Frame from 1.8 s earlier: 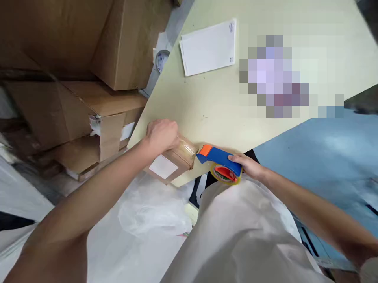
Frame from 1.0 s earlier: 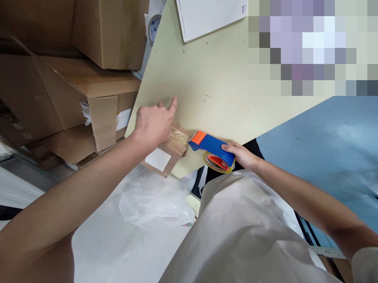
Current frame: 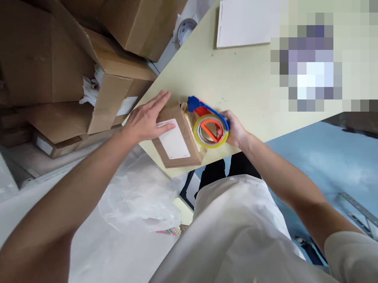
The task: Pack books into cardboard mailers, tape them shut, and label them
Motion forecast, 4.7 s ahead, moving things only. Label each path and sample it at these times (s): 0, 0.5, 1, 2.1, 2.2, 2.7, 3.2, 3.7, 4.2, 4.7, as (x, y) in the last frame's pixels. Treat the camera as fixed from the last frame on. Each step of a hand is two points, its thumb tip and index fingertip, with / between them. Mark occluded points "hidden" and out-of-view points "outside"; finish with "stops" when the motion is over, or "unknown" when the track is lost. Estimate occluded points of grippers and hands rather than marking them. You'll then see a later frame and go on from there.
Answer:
small brown cardboard mailer: (174, 138) (178, 134) (168, 128) (156, 128) (158, 127) (159, 126) (175, 131) (178, 130) (179, 130) (166, 126)
blue and orange tape dispenser: (209, 124) (223, 128) (216, 112) (208, 109) (208, 108) (216, 154) (203, 101) (221, 122) (233, 161) (208, 101)
left hand: (176, 127)/(172, 97) (189, 128)/(177, 93) (182, 126)/(171, 95) (187, 133)/(162, 98) (187, 132)/(162, 96) (187, 129)/(161, 95) (186, 138)/(158, 98) (187, 136)/(161, 94) (188, 135)/(160, 94) (188, 143)/(159, 103)
right hand: (219, 111)/(210, 122) (230, 113)/(222, 127) (222, 90)/(211, 97) unknown

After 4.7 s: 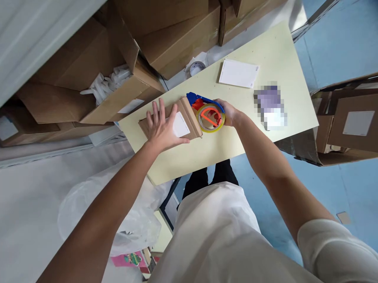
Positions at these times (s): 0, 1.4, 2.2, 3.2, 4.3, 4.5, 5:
small brown cardboard mailer: (172, 126) (169, 126) (170, 133) (173, 136) (175, 143) (177, 143) (182, 144)
blue and orange tape dispenser: (209, 113) hidden (211, 116) (232, 107) hidden hidden hidden
left hand: (188, 143)/(171, 107) (191, 129)/(183, 98) (187, 132)/(185, 108) (181, 157)/(165, 126) (175, 169)/(154, 159) (174, 165)/(161, 155) (160, 155)/(165, 165)

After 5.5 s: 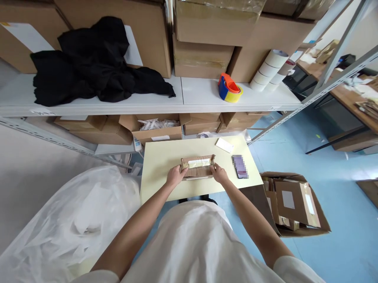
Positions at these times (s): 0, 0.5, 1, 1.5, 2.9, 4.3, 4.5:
left hand: (187, 169)/(184, 170) (187, 165)/(181, 159) (212, 151)/(207, 146) (217, 148)/(211, 148) (224, 140)/(223, 144) (220, 149)/(216, 149) (216, 156)/(212, 159)
right hand: (211, 166)/(214, 166) (214, 165)/(218, 161) (224, 149)/(225, 144) (226, 153)/(222, 152) (227, 141)/(226, 144) (231, 144)/(229, 142) (230, 149)/(231, 143)

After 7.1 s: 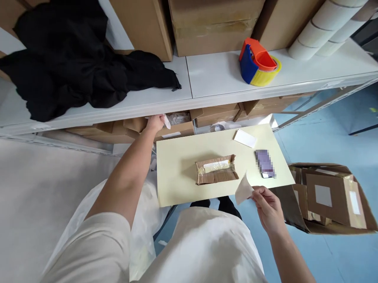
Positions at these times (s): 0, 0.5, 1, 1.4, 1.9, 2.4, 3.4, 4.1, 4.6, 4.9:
white adhesive label: (244, 189) (235, 179) (238, 182) (231, 184) (221, 185) (217, 170) (219, 170) (216, 168) stops
left hand: (164, 119)/(165, 121) (207, 154)/(203, 144) (227, 189)/(229, 188) (217, 189)/(214, 188) (207, 185)/(205, 186) (205, 172)/(203, 170) (212, 177)/(209, 167) (215, 194)/(214, 173) (211, 186)/(207, 167) (203, 175)/(192, 163)
right hand: (253, 191)/(252, 196) (243, 182)/(237, 182) (241, 192)/(235, 183) (250, 175)/(248, 176) (237, 179)/(236, 183) (231, 166)/(229, 166) (226, 170)/(225, 160) (216, 190)/(216, 171) (222, 184)/(226, 167) (231, 177)/(238, 164)

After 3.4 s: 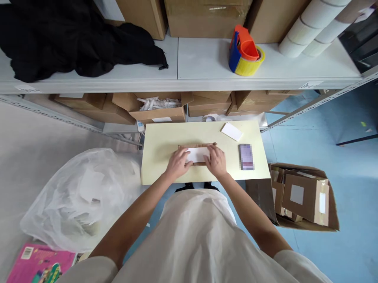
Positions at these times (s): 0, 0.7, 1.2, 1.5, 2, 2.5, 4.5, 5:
small brown cardboard mailer: (197, 155) (195, 155) (194, 156) (194, 156) (196, 154) (248, 167) hidden hidden
white adhesive label: (198, 155) (196, 154) (195, 155) (196, 154) (197, 154) (247, 166) hidden hidden
left hand: (190, 160)/(189, 151) (191, 177)/(194, 158) (189, 169)/(188, 152) (183, 158)/(176, 147) (180, 150)/(180, 150) (231, 169)/(220, 156) (173, 203)/(170, 192) (120, 248)/(117, 239)
right hand: (204, 156)/(206, 147) (193, 173)/(196, 157) (200, 169)/(206, 154) (208, 163)/(218, 153) (208, 160)/(214, 151) (269, 192)/(265, 178) outside (126, 228)/(120, 229)

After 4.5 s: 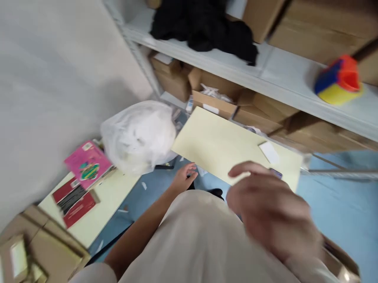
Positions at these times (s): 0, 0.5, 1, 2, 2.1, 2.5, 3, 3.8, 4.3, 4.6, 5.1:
pink children's book: (89, 164) (89, 164) (89, 164) (90, 165) (90, 167) (85, 187) (68, 186) (184, 151) (215, 153) (217, 147) (221, 142)
left hand: (196, 173)/(196, 164) (144, 179)/(143, 173) (108, 206)/(106, 203) (83, 188)/(83, 187) (83, 191)/(83, 190) (57, 215)/(67, 207) (29, 216)/(37, 208) (161, 169)/(166, 165) (193, 161)/(194, 157) (194, 152)/(196, 150) (198, 143)/(198, 144)
right hand: (237, 206)/(229, 209) (159, 167)/(152, 166) (122, 185)/(116, 187) (105, 169)/(105, 167) (106, 171)/(106, 168) (103, 183)/(97, 184) (82, 180)/(71, 181) (204, 144)/(203, 134) (235, 149)/(239, 138) (245, 137)/(243, 136) (253, 133)/(253, 134)

